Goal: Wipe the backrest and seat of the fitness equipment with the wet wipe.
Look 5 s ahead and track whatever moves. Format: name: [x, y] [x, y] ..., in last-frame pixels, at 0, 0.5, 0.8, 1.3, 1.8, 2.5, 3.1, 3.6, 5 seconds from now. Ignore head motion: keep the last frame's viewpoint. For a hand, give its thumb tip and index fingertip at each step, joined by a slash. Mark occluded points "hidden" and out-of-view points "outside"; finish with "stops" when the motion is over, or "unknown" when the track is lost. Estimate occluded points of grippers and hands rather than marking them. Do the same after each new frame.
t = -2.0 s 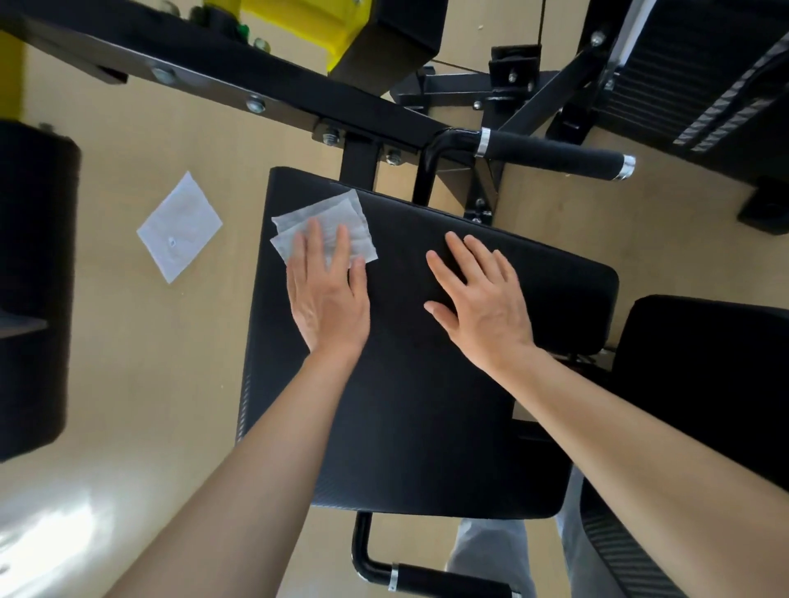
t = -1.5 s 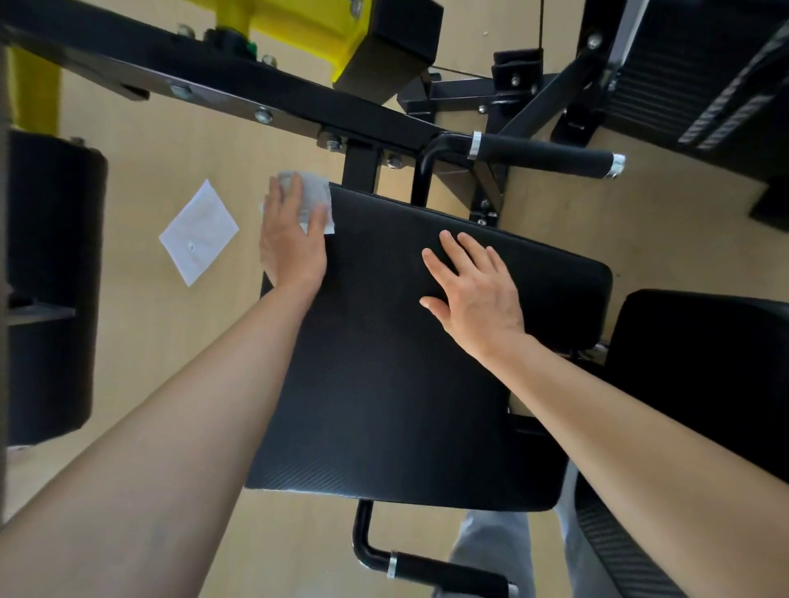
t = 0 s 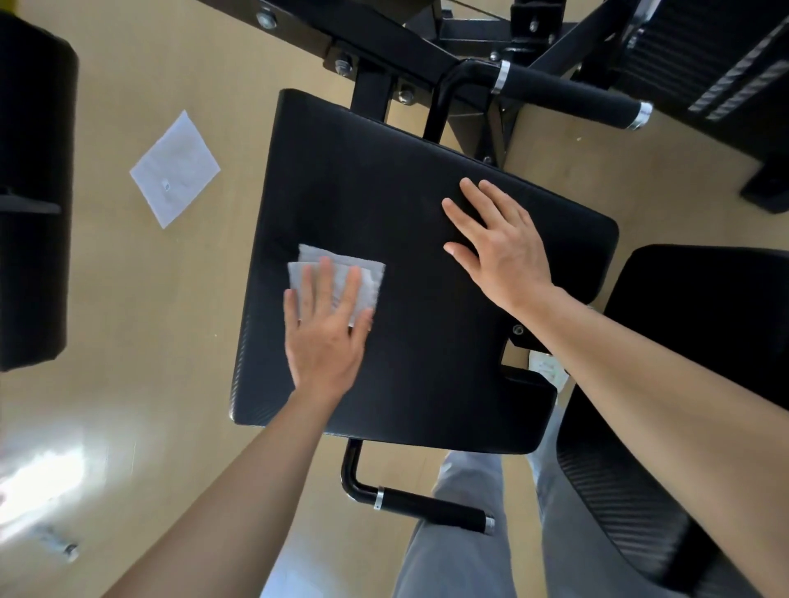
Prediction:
white wet wipe: [335, 286] [438, 322] [416, 318] [402, 314] [398, 327] [432, 343] [456, 406] [498, 386] [427, 363]
left hand: [358, 306]/[344, 269] [443, 359]/[456, 318] [429, 352]/[431, 310] [422, 350]/[420, 307] [418, 357]/[417, 318] [406, 368]/[418, 334] [430, 440]/[437, 401] [467, 425]/[485, 383] [399, 401]/[401, 357]
right hand: [456, 235]/[457, 194] [503, 254]/[516, 217] [516, 269]/[532, 232] [516, 270]/[532, 233] [514, 279]/[533, 239] [435, 392]/[442, 352] [459, 451]/[473, 410] [489, 429]/[505, 393] [423, 400]/[435, 362]

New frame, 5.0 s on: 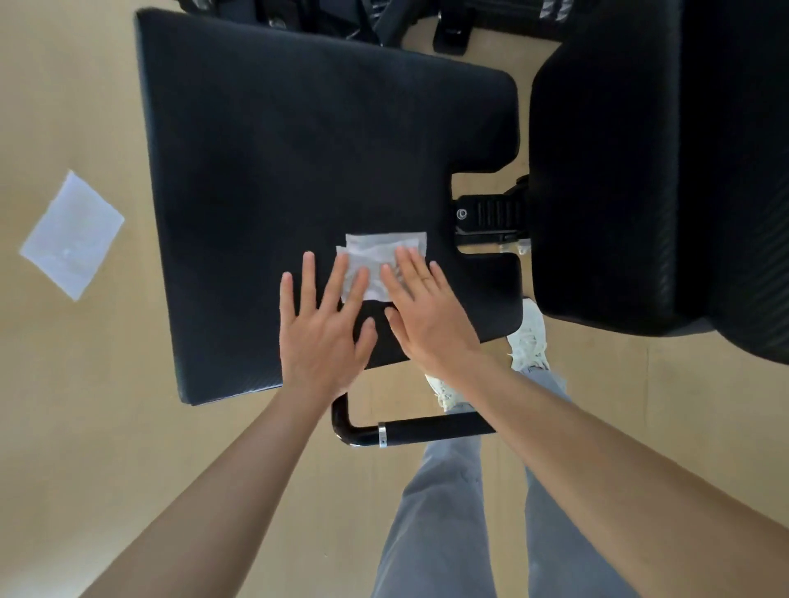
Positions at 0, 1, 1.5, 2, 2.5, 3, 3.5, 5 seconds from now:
white wet wipe: [383, 265] [388, 326] [346, 250] [355, 343] [305, 262] [328, 348] [224, 269] [212, 348]
left hand: [368, 315]/[355, 268] [372, 346]/[377, 323] [335, 280]/[328, 249] [337, 380]/[330, 348] [303, 297]/[274, 265] [332, 364]/[323, 340] [250, 269]/[224, 233] [254, 344]/[210, 319]
right hand: [393, 306]/[391, 264] [413, 348]/[401, 319] [375, 272]/[362, 240] [380, 362]/[366, 338] [341, 284]/[322, 255] [393, 340]/[374, 312] [352, 307]/[344, 259] [362, 308]/[348, 260]

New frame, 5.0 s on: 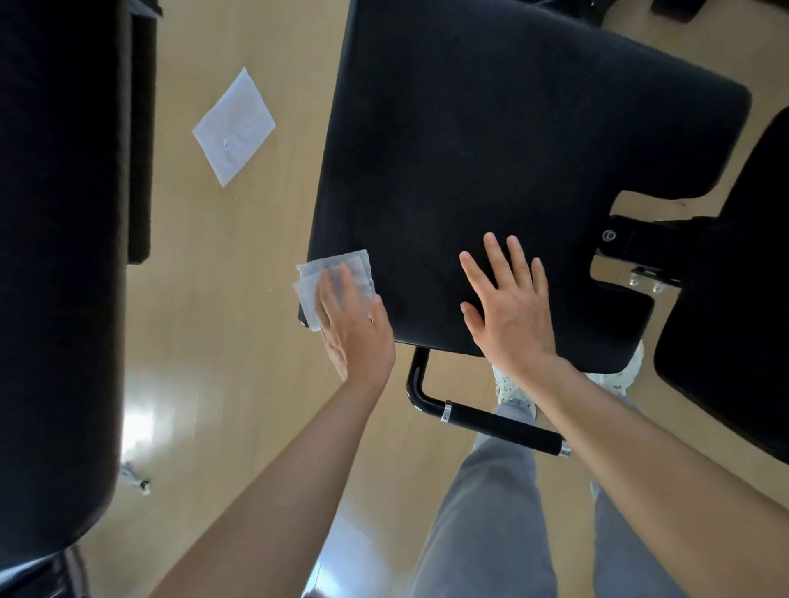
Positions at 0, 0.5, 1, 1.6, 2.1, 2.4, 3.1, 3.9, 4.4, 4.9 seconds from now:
white wet wipe: [335, 289] [318, 217] [347, 103] outside outside [504, 37] [514, 16] [588, 44] [661, 54] [643, 42]
left hand: [368, 296]/[340, 263] [322, 235]/[304, 214] [386, 102]/[331, 93] outside [524, 49]/[516, 0] [514, 116]/[542, 48] [471, 113]/[447, 38] [470, 115]/[448, 40] [471, 112]/[449, 35] [475, 109]/[453, 39]
right hand: [470, 299]/[474, 250] [467, 261]/[481, 200] [505, 163]/[569, 77] [521, 171]/[568, 77] [533, 174]/[571, 80] [535, 174]/[570, 82] [503, 74]/[494, 21] [584, 66]/[601, 19] [635, 94]/[661, 40] [640, 58]/[651, 40]

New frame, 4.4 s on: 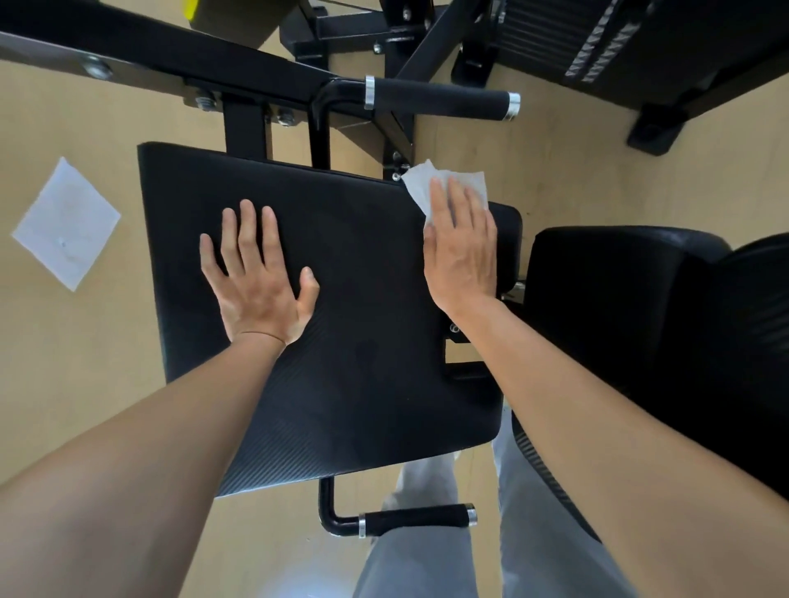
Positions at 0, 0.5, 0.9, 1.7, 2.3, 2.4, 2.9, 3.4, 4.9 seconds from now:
white wet wipe: [445, 195] [429, 185] [501, 231] [382, 342] [381, 360] [421, 374] [438, 376] [489, 425] [441, 453]
left hand: [301, 264]/[256, 208] [303, 263]/[261, 209] [303, 265]/[261, 210] [303, 263]/[265, 211] [330, 339]/[324, 306] [345, 371]/[342, 339] [375, 414]/[362, 376] [377, 414]/[366, 377] [355, 468]/[356, 439]
right hand: [436, 226]/[442, 183] [429, 202]/[436, 179] [467, 248]/[515, 224] [388, 381]/[384, 338] [382, 402]/[387, 357] [410, 415]/[427, 370] [416, 400]/[443, 359] [465, 427]/[508, 407] [474, 444]/[436, 444]

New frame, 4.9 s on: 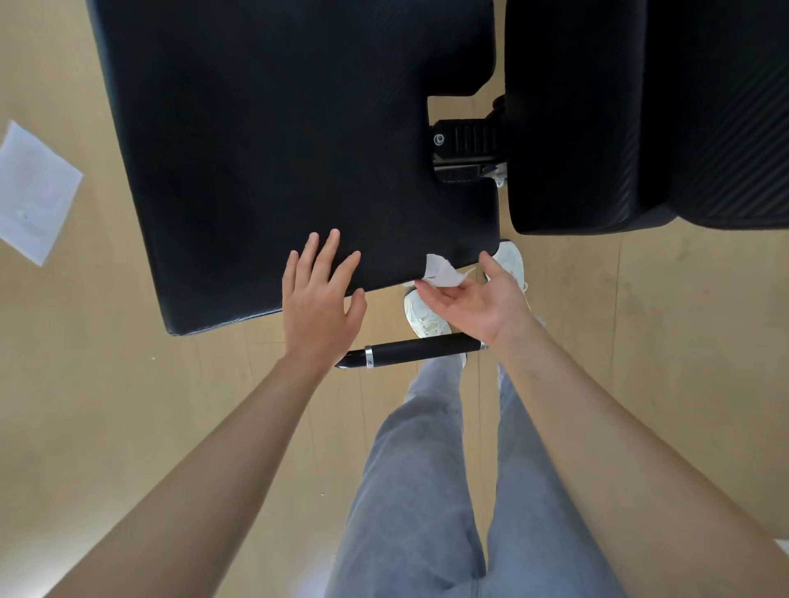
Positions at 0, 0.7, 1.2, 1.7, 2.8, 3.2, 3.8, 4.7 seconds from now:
white wet wipe: [441, 273] [386, 283] [367, 282] [350, 291] [228, 327] [323, 304] [329, 276] [386, 244]
left hand: [351, 283]/[349, 251] [313, 302]/[311, 275] [343, 301]/[348, 306] [328, 307]/[337, 311] [185, 338]/[200, 325] [286, 312]/[297, 305] [318, 279]/[322, 276] [338, 269]/[297, 204]
right hand: [473, 250]/[435, 266] [426, 252]/[375, 279] [364, 300]/[352, 297] [370, 299]/[371, 293] [253, 301]/[254, 303] [324, 292]/[339, 293] [323, 289]/[335, 257] [398, 259]/[386, 244]

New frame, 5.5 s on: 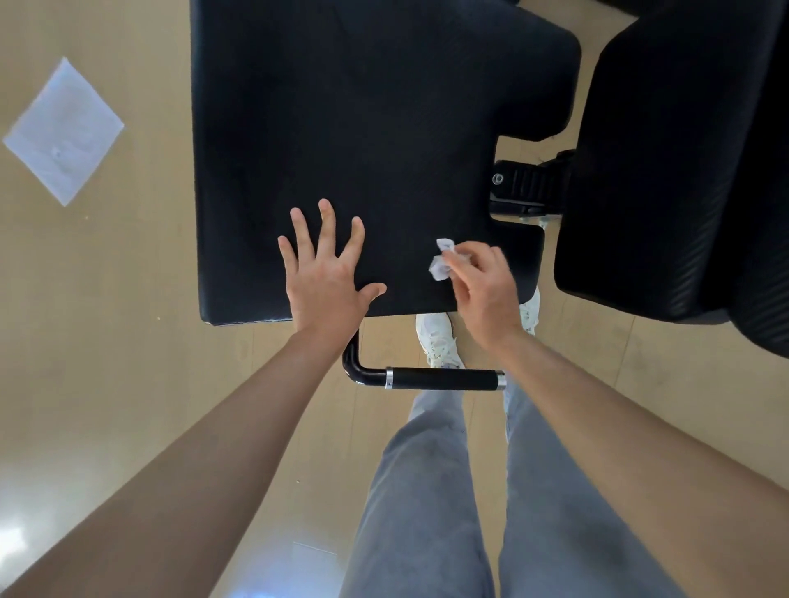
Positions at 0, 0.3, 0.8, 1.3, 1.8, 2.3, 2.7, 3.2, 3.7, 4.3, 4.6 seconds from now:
white wet wipe: [445, 260] [455, 234] [478, 241] [406, 238] [357, 204] [408, 163] [424, 217] [357, 225] [330, 255] [253, 259] [278, 285]
left hand: [379, 285]/[351, 219] [380, 285]/[350, 220] [381, 285]/[351, 220] [364, 291]/[298, 218] [369, 287]/[299, 215] [370, 292]/[303, 221] [420, 274]/[422, 213] [365, 262]/[353, 220] [356, 282]/[328, 255] [259, 274]/[262, 253] [285, 313]/[293, 282]
right hand: [460, 272]/[448, 253] [462, 255]/[455, 229] [489, 273]/[481, 242] [409, 285]/[400, 240] [370, 256]/[355, 210] [415, 209]/[403, 159] [453, 234]/[432, 202] [435, 275]/[430, 220] stops

